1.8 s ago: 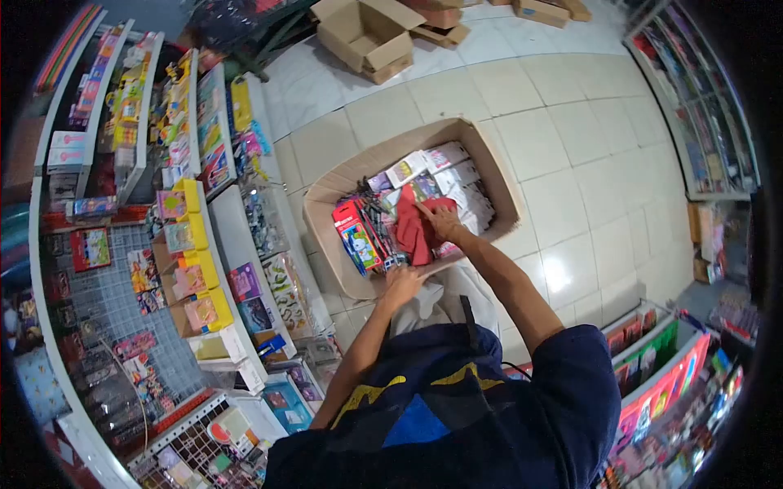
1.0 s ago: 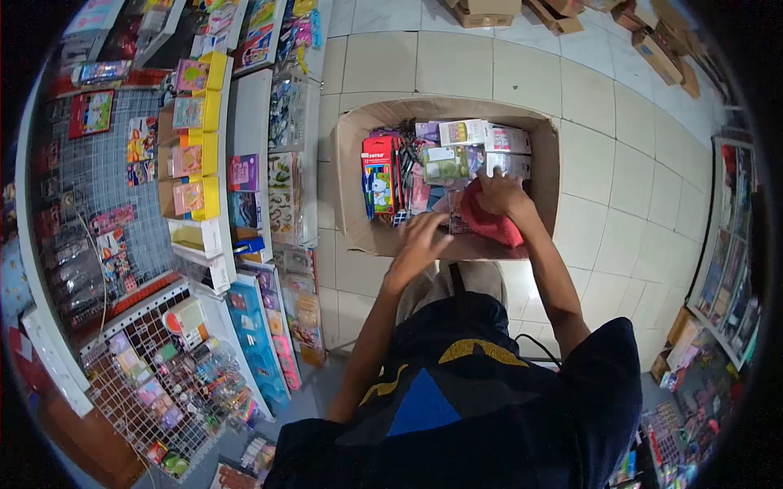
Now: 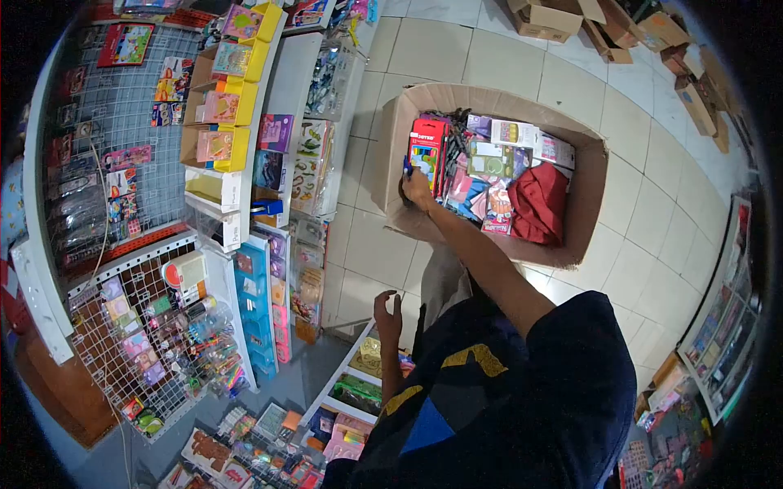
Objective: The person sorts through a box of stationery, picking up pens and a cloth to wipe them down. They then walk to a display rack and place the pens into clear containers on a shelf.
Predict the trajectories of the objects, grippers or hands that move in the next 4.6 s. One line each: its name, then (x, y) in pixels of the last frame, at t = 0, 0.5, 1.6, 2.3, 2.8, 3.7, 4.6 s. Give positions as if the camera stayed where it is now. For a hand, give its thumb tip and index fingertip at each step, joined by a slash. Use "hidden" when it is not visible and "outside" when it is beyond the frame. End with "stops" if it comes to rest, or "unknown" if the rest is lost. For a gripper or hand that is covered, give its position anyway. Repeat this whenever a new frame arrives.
bunch of black pens: hidden hidden hidden hidden (461, 141) (461, 137) (357, 242)
blue pen: (407, 169) (479, 167) hidden hidden hidden hidden hidden
left hand: (397, 297)/(393, 293) (400, 264)/(397, 259) (404, 293)/(401, 289) (386, 269)/(385, 265) (362, 258)/(362, 256) (366, 253)/(365, 250) (350, 230)/(357, 224)
right hand: (407, 174)/(412, 172) (470, 171)/(475, 171) (458, 215)/(454, 207) (458, 147)/(460, 138) (459, 142)/(464, 138) (460, 143)/(465, 143) (465, 136)/(470, 127)

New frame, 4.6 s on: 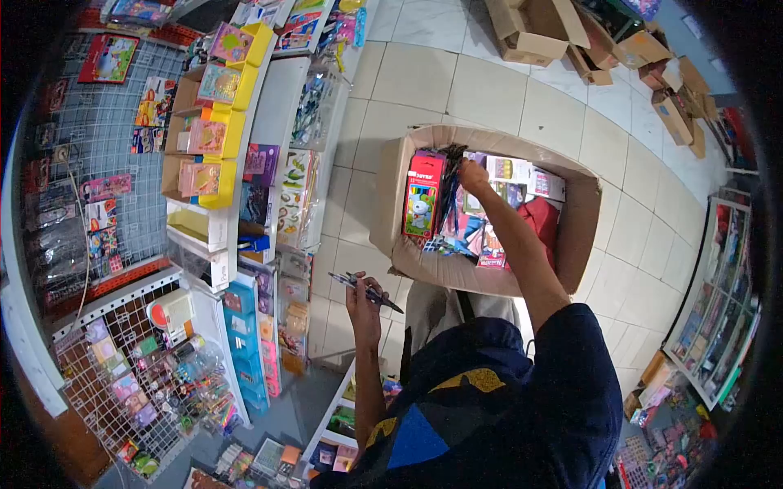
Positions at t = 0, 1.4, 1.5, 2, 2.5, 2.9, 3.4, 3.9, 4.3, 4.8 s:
bunch of black pens: (367, 292) (402, 274) (400, 277) (392, 291) (384, 298) (380, 305) (381, 313) stops
left hand: (360, 280)/(365, 273) (406, 264)/(408, 257) (400, 266)/(403, 259) (390, 279)/(395, 276) (380, 287)/(383, 285) (376, 294)/(379, 292) (378, 304)/(381, 301) (377, 298)/(380, 296) (379, 304)/(381, 302) (383, 299)/(386, 300)
right hand: (460, 172)/(465, 163) (457, 258)/(451, 253) (465, 246)/(463, 240) (470, 207)/(476, 203) (469, 238)/(478, 238) (442, 239)/(453, 240) (445, 248)/(451, 246) (476, 235)/(487, 228) (455, 228)/(469, 230) (447, 229)/(464, 227)

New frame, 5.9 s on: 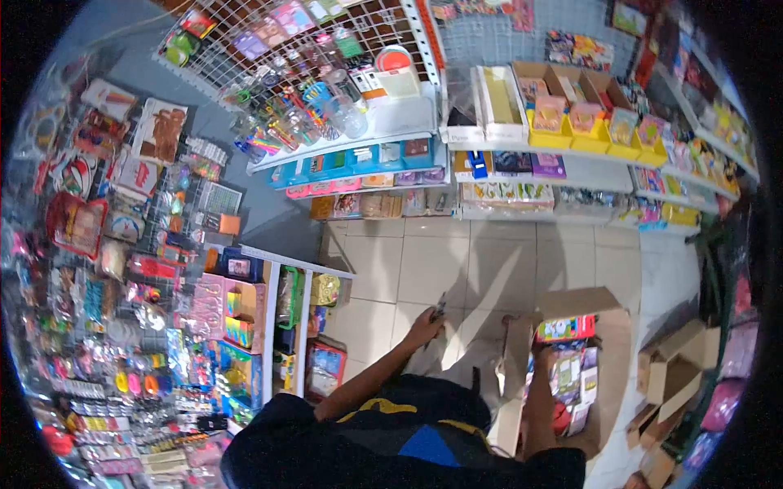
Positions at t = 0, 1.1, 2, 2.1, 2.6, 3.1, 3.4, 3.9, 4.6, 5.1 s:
bunch of black pens: (436, 318) (395, 280) (309, 256) (303, 245) (273, 210) (255, 228) (253, 228) (264, 183) (327, 111) (341, 94)
blue-capped pen: hidden (577, 322) (324, 235) (317, 218) (279, 153) (241, 145) stops
left hand: (446, 315)/(443, 318) (396, 285)/(400, 285) (306, 252)/(310, 250) (298, 240)/(304, 238) (268, 198)/(270, 198) (246, 217)/(252, 216) (244, 216)/(250, 214) (252, 174)/(259, 173) (267, 178)/(277, 175) (286, 202)/(299, 209)
right hand: (547, 343)/(546, 354) (575, 320)/(575, 308) (313, 248)/(317, 247) (301, 226)/(308, 227) (262, 160)/(267, 162) (232, 147)/(234, 144) (232, 142)/(233, 139) (259, 173)/(264, 173) (314, 112)/(323, 112) (328, 87)/(336, 86)

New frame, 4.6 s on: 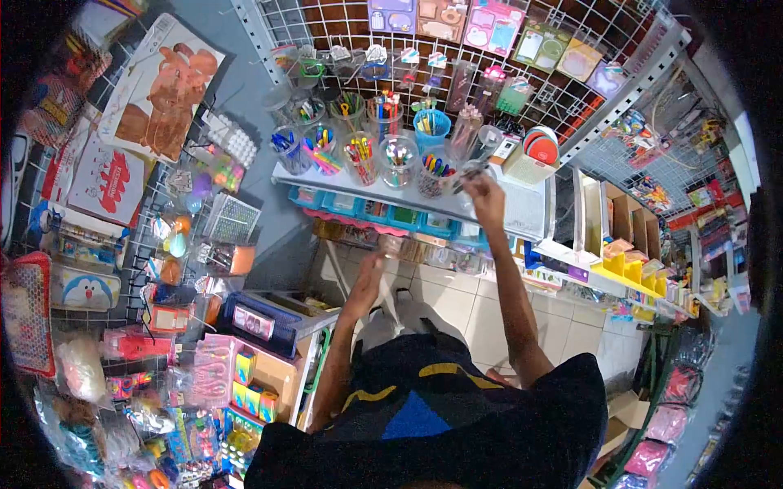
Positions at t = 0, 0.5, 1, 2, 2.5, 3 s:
bunch of black pens: (465, 180) (491, 168) (489, 165) (486, 174) stops
single black pen: hidden (458, 199) (458, 199) (455, 194) (454, 203) (481, 203)
left hand: (380, 265)/(381, 253) (382, 291)/(388, 295) (397, 310)/(394, 309) (409, 278)/(405, 272) (425, 235)/(425, 234) (474, 215)/(474, 206)
right hand: (462, 184)/(469, 186) (492, 159)/(497, 159) (498, 159)/(500, 157) (448, 206)/(457, 205) (453, 227)/(452, 229) (477, 204)/(483, 198)

